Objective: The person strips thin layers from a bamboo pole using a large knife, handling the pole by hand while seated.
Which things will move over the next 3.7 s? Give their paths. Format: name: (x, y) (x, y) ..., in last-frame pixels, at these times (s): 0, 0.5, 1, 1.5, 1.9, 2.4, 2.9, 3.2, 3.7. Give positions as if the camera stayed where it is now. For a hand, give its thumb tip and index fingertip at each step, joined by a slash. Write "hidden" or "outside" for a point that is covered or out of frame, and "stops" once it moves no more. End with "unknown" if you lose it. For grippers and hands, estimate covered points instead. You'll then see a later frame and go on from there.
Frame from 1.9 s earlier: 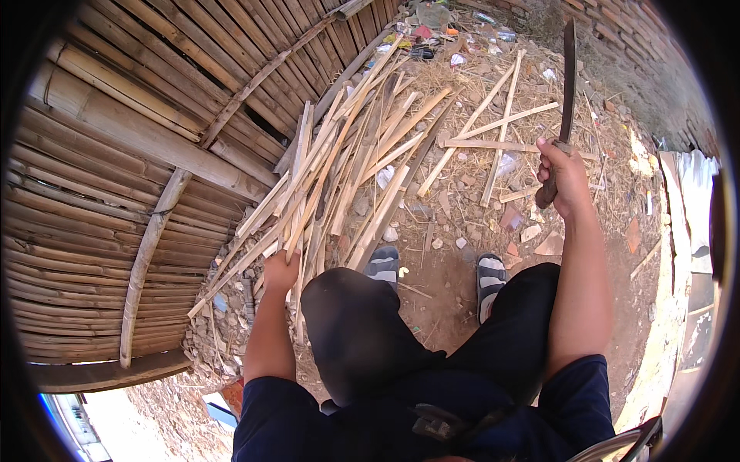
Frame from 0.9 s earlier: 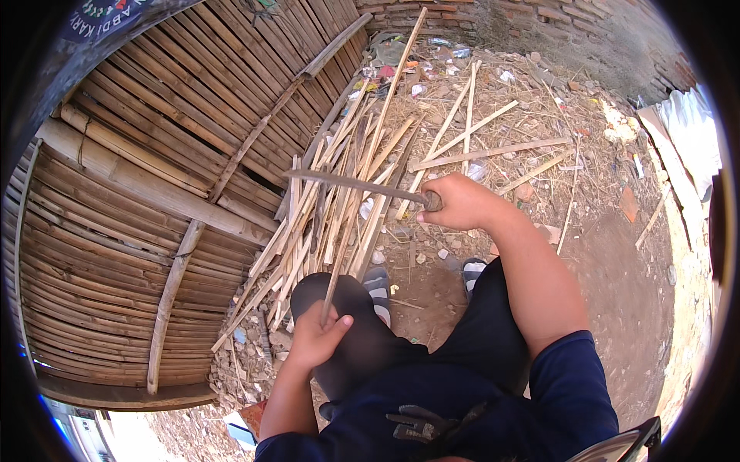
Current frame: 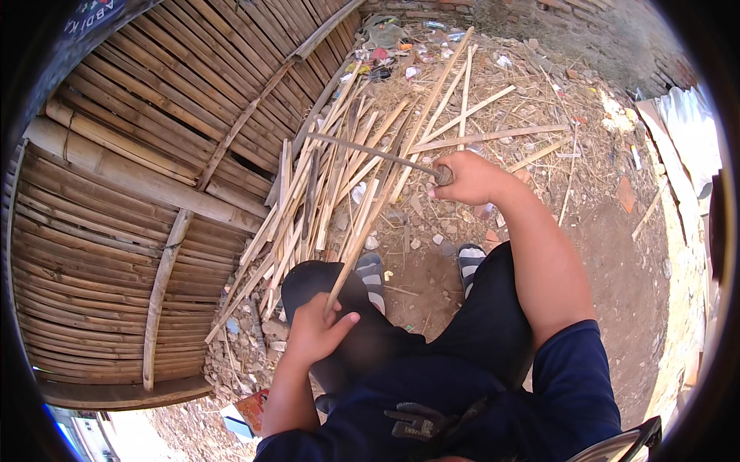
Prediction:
large machete knife: (384, 156) (395, 120) (387, 130) (350, 213) (334, 272) (330, 249) (332, 244) (420, 109) (401, 119)
long split bamboo strip: (391, 177) (388, 163) (381, 163) (383, 166) (375, 168) (374, 169) (375, 161) stops
right hand: (429, 199)/(437, 179) (432, 174)/(446, 159) (428, 184)/(440, 167) (412, 235)/(414, 209) (399, 269)/(393, 245) (396, 248)/(400, 224) (401, 248)/(400, 223) (436, 170)/(443, 156) (439, 177)/(447, 162)

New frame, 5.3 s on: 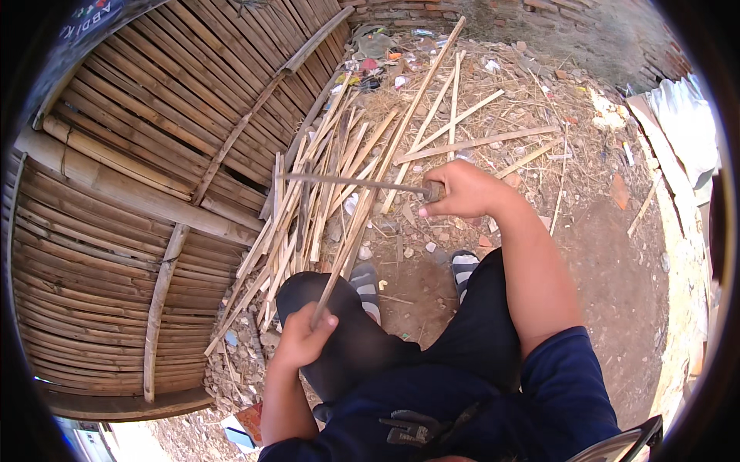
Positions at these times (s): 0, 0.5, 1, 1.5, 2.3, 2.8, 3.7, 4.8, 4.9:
large machete knife: (364, 182) (353, 227) (349, 216) (387, 139) (344, 247) (351, 183) (344, 176) (316, 260) (318, 268)
long split bamboo strip: (382, 171) (378, 170) (364, 165) (375, 160) (379, 160) (360, 146) (355, 171) (334, 191) (342, 192)
left hand: (333, 319)/(326, 324) (334, 317)/(327, 323) (336, 314)/(327, 321) (337, 316)/(327, 321) (328, 312)/(323, 311) (318, 323)/(314, 322) (328, 322)/(322, 324) stops
right hand: (426, 209)/(434, 190) (416, 240)/(419, 215) (409, 238)/(415, 213) (436, 190)/(441, 168) (409, 252)/(411, 226) (417, 205)/(425, 185) (409, 200)/(409, 183) (390, 249)/(374, 232) (387, 248)/(375, 230)

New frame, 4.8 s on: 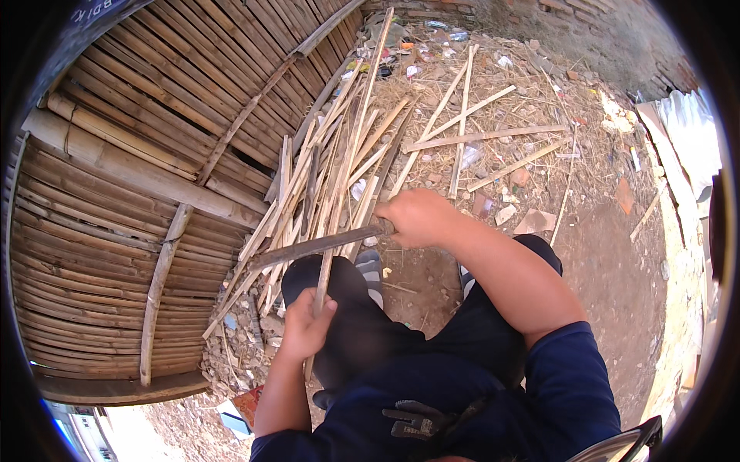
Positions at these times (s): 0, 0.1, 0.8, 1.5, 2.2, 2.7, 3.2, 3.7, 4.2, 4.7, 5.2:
large machete knife: (324, 243) (326, 251) (356, 149) (339, 230) (385, 118) (375, 137) (351, 170) (355, 188) (343, 216) (343, 221) (338, 235)
long split bamboo strip: (346, 173) (354, 175) (360, 160) (381, 162) (363, 155) (380, 174) (366, 166) (366, 168) (367, 176) (373, 179) (378, 173)
left hand: (332, 305)/(327, 305) (333, 304)/(327, 303) (332, 310)/(324, 308) (332, 324)/(324, 328) (339, 332)/(318, 330) (345, 330)/(326, 329) (337, 330)/(321, 327) (347, 326)/(327, 325) stops
right hand: (400, 234)/(385, 217) (397, 234)/(385, 215) (413, 186)/(411, 168) (412, 223)/(412, 205) (433, 167)/(435, 147) (431, 178)/(434, 161) (410, 197)/(414, 180) (422, 206)/(427, 191) (412, 221)/(412, 205) stops

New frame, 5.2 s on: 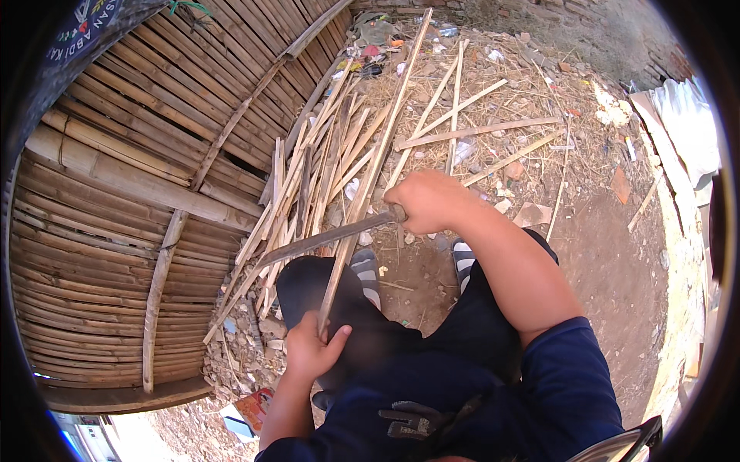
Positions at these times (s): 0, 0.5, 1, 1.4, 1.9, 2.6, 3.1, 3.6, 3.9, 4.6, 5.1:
large machete knife: (333, 234) (358, 163) (380, 117) (365, 157) (411, 104) (371, 174) (379, 148) (371, 179) (448, 97) (381, 162) (380, 151)
long split bamboo strip: (372, 171) (365, 164) (374, 165) (382, 166) (383, 166) (386, 164) (367, 165) (394, 176) (386, 176) (391, 165) (388, 152)
left hand: (347, 327)/(324, 326) (347, 328)/(324, 326) (347, 327)/(325, 326) (335, 335)/(315, 331) (336, 350)/(316, 345) (339, 348)/(318, 344) (312, 358)/(288, 356) (312, 369)/(289, 370) (310, 370)/(289, 370) (323, 358)/(300, 359) (329, 344)/(309, 343)
right hand: (409, 221)/(403, 205) (419, 192)/(420, 179) (435, 168)/(430, 152) (433, 187)/(432, 169) (450, 158)/(459, 146) (438, 188)/(439, 170) (443, 172)/(449, 153) (438, 191)/(442, 168) (464, 144)/(474, 131) (442, 182)/(449, 162) (440, 182)/(442, 163)

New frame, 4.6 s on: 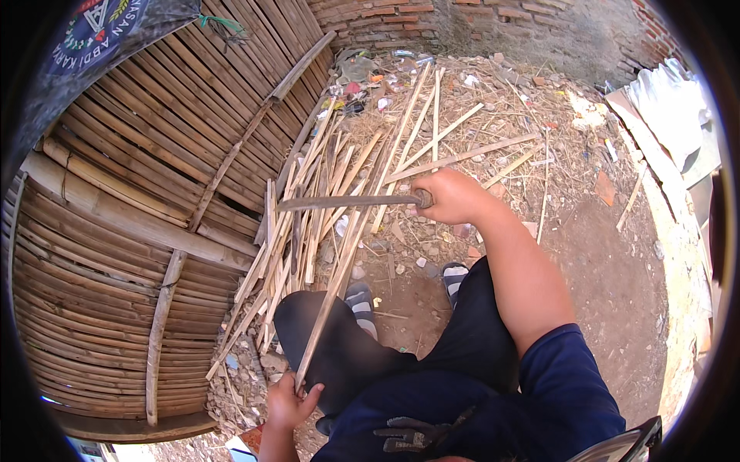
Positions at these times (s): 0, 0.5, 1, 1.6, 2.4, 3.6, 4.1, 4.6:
large machete knife: (358, 201) (356, 191) (372, 156) (366, 169) (331, 276) (329, 251) (323, 286) (324, 298)
long split bamboo strip: (370, 202) (365, 190) (365, 194) (355, 192) (363, 207) (355, 191) (359, 199) (358, 202)
left hand: (321, 387)/(300, 389) (326, 373)/(306, 373) (335, 361)/(313, 360) (332, 358)/(313, 358) (332, 363)/(313, 360) (337, 354)/(318, 351) stops
right hand: (417, 214)/(422, 195) (414, 214)/(416, 196) (415, 193)/(421, 176) (414, 205)/(419, 184) (390, 263)/(389, 244) (389, 247)/(391, 229) (385, 266)/(384, 250) (380, 280)/(376, 262)

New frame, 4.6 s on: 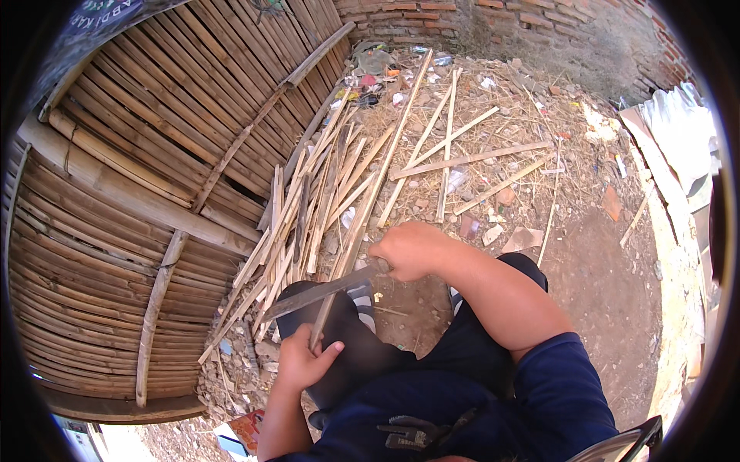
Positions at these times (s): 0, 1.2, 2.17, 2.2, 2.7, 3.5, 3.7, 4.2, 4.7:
large machete knife: (330, 289) (336, 263) (332, 260) (332, 271) (338, 242) (373, 164) (348, 215) (362, 175) (376, 148)
long split bamboo strip: (372, 194) (371, 186) (363, 181) (363, 181) (356, 178) (361, 178) (361, 182) (362, 174) (358, 173)
right hand: (388, 275)/(386, 256) (397, 258)/(394, 238) (399, 259)/(395, 239) (398, 265)/(392, 246) (402, 248)/(401, 229) (418, 206)/(422, 189) (406, 233)/(407, 214) (414, 211)/(416, 190) (418, 196)/(423, 174)

